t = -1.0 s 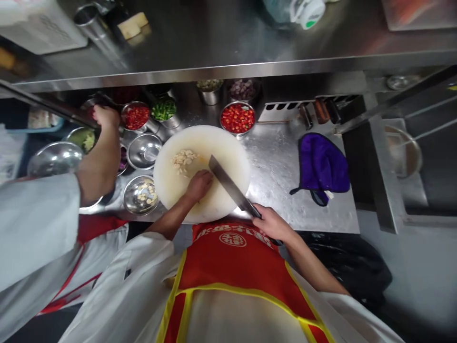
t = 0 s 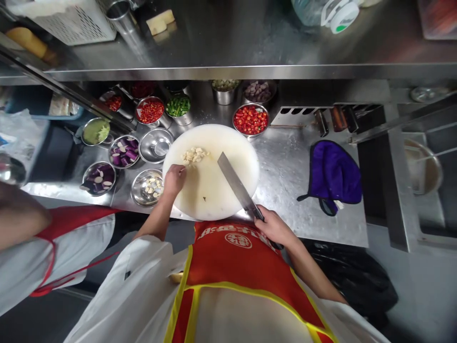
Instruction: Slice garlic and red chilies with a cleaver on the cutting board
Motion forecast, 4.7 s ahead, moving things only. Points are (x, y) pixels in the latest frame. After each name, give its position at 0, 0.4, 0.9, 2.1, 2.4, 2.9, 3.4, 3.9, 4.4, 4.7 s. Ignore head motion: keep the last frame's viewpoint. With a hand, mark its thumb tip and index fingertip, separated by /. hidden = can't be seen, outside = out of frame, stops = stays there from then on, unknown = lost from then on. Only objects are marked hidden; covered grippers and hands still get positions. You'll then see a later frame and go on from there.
steel cleaver: (238, 187) (237, 187) (237, 186) (230, 191) (230, 191) (233, 188) (235, 187) (235, 190) (234, 192) (231, 187)
left hand: (182, 171)/(184, 169) (193, 167)/(194, 167) (183, 173)/(183, 171) (215, 181)/(216, 182) (215, 181)/(216, 182) (214, 181)/(213, 182) (210, 181)/(219, 184) (215, 181)/(216, 181) stops

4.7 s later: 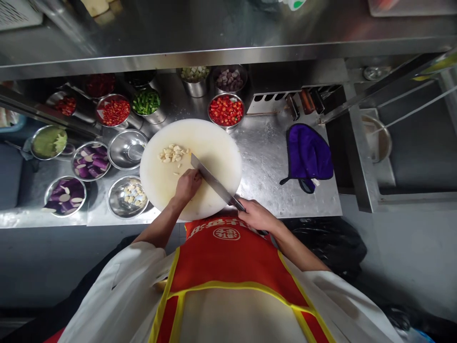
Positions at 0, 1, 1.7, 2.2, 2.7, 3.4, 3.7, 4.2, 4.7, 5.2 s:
left hand: (198, 178)/(200, 178) (192, 177)/(196, 178) (179, 172)/(182, 174) (188, 170)/(191, 171) (194, 171)/(196, 172) (192, 171)/(195, 173) (189, 168)/(191, 170) (192, 171)/(195, 173) (191, 173)/(191, 172) (190, 173)/(191, 175)
right hand: (242, 213)/(235, 212) (242, 212)/(241, 212) (240, 212)/(238, 211) (241, 212)/(238, 212) (241, 214)/(230, 205) (239, 206)/(232, 205) (245, 209)/(241, 209) (244, 210)/(238, 209) (240, 213)/(230, 204) (241, 214)/(229, 204)

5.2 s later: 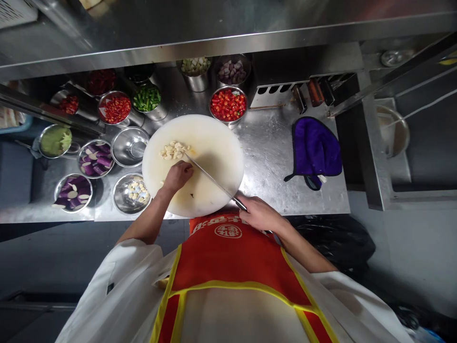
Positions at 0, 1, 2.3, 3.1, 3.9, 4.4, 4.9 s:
steel cleaver: (214, 180) (226, 173) (224, 172) (222, 171) (215, 171) (225, 171) (224, 170)
left hand: (191, 170)/(193, 172) (175, 176)/(176, 175) (196, 163)/(200, 164) (204, 160)/(205, 162) (205, 162)/(206, 164) (197, 167)/(209, 167) (205, 163)/(206, 162)
right hand: (242, 212)/(231, 201) (246, 204)/(244, 202) (246, 204)/(241, 202) (247, 206)/(239, 201) (234, 199)/(230, 194) (246, 202)/(243, 201) (245, 204)/(238, 199)

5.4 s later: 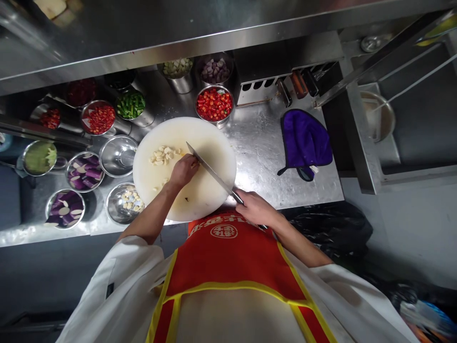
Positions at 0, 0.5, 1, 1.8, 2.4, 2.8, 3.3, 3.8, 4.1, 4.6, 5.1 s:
left hand: (197, 166)/(197, 167) (198, 166)/(199, 165) (170, 178)/(170, 175) (181, 159)/(184, 158) (183, 171)/(186, 169) (189, 164)/(191, 163) (189, 158)/(193, 158) (192, 161)/(197, 161) (196, 162)/(198, 165) (197, 164)/(197, 168) (196, 168)/(198, 170)
right hand: (239, 204)/(232, 199) (232, 197)/(228, 195) (236, 201)/(231, 200) (235, 202)/(229, 198) (235, 201)/(231, 200) (235, 201)/(230, 199) (235, 201)/(231, 198) (237, 205)/(231, 201) (239, 206)/(231, 199) (240, 206)/(234, 202) (240, 200)/(235, 199)

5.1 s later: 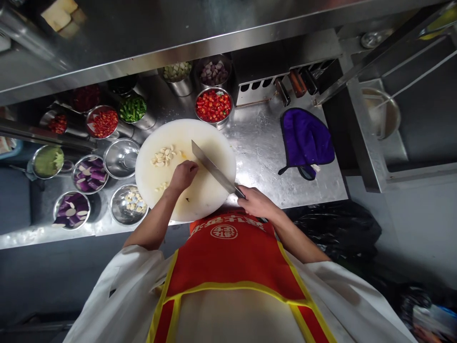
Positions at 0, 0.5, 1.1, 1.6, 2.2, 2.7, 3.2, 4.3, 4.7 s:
steel cleaver: (215, 171) (216, 171) (216, 170) (216, 171) (214, 175) (210, 181) (208, 180) (209, 184) (209, 174)
left hand: (196, 169)/(199, 171) (200, 173)/(204, 173) (202, 173)/(205, 176) (197, 181)/(205, 178) (199, 178)/(200, 176) (197, 177)/(199, 177) (198, 178)/(200, 177) (134, 202)/(136, 201) (134, 208)/(136, 207)
right hand: (240, 200)/(235, 198) (241, 201)/(236, 200) (241, 201)/(235, 199) (241, 202)/(235, 199) (239, 206)/(232, 200) (241, 212)/(232, 203) (235, 207)/(227, 199) (237, 214)/(227, 207) (231, 213)/(221, 194)

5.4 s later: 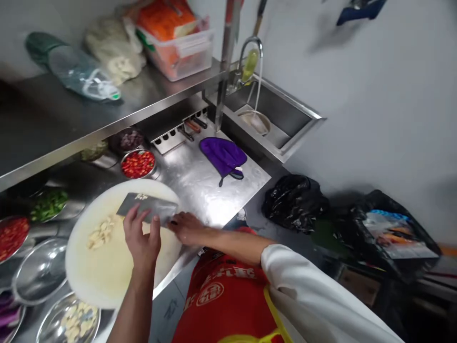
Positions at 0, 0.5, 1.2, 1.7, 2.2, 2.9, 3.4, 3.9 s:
left hand: (156, 216)/(154, 208) (269, 117)/(267, 114) (257, 122)/(254, 119) (254, 122)/(255, 122) unknown
right hand: (176, 232)/(168, 225) (281, 135)/(277, 134) (290, 131)/(290, 134) stops

